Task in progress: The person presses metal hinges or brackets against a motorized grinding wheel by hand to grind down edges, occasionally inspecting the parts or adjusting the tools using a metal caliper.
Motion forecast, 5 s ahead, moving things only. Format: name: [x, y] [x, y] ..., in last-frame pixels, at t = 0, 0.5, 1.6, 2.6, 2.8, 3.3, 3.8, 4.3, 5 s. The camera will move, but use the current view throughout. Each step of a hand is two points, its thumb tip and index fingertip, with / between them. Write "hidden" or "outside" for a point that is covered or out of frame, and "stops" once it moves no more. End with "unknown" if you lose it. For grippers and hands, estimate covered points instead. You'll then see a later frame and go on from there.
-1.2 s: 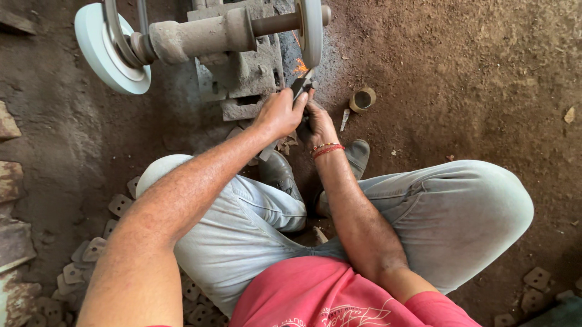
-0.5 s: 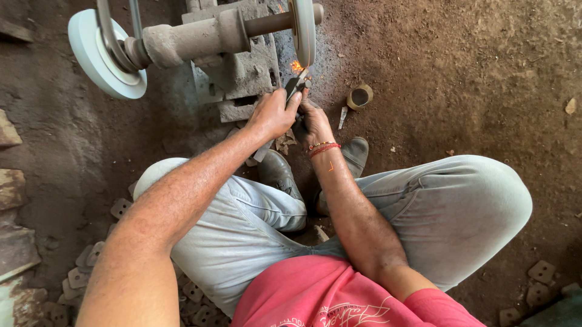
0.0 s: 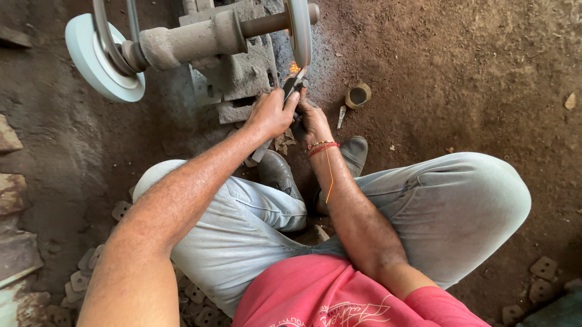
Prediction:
grey metal bar tool holder with clamped bit: [287, 94] [286, 95] [287, 94] [294, 96] [306, 122] [332, 121] [320, 114] [340, 136] [320, 124]
left hand: [297, 94]/[284, 105] [297, 95]/[283, 106] [297, 94]/[283, 106] [306, 97]/[291, 98] [317, 107]/[303, 105] [209, 140]/[197, 130] [239, 144]/[234, 145] [163, 146]/[163, 155] [213, 141]/[207, 145]
right hand: [303, 91]/[292, 94] [299, 93]/[293, 96] [305, 89]/[291, 94] [315, 93]/[285, 95] [330, 105]/[295, 107] [344, 98]/[329, 105] [329, 93]/[319, 106] [346, 115]/[340, 132] [324, 104]/[319, 118]

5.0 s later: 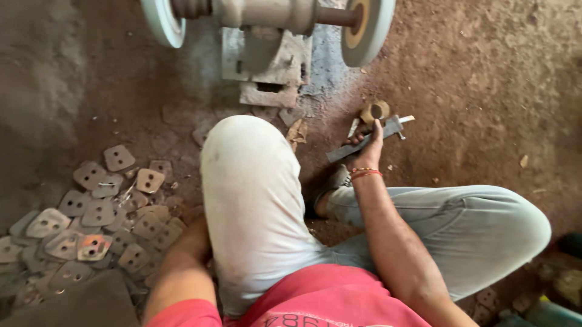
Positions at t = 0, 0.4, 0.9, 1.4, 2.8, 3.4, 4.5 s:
grey metal bar tool holder with clamped bit: [368, 139] [375, 144] [370, 139] [378, 139] [385, 139] [389, 134] [399, 137]
left hand: [258, 124]/[249, 126] [252, 122]/[242, 124] [254, 122]/[243, 122] [248, 123]/[235, 121] [382, 161]/[366, 151] [408, 150]/[393, 135] [405, 142]/[393, 143]
right hand: [379, 122]/[368, 133] [384, 123]/[374, 133] [380, 121]/[370, 131] [387, 123]/[378, 133] [391, 134]/[382, 133] [402, 127]/[381, 122] [534, 84]/[521, 80]

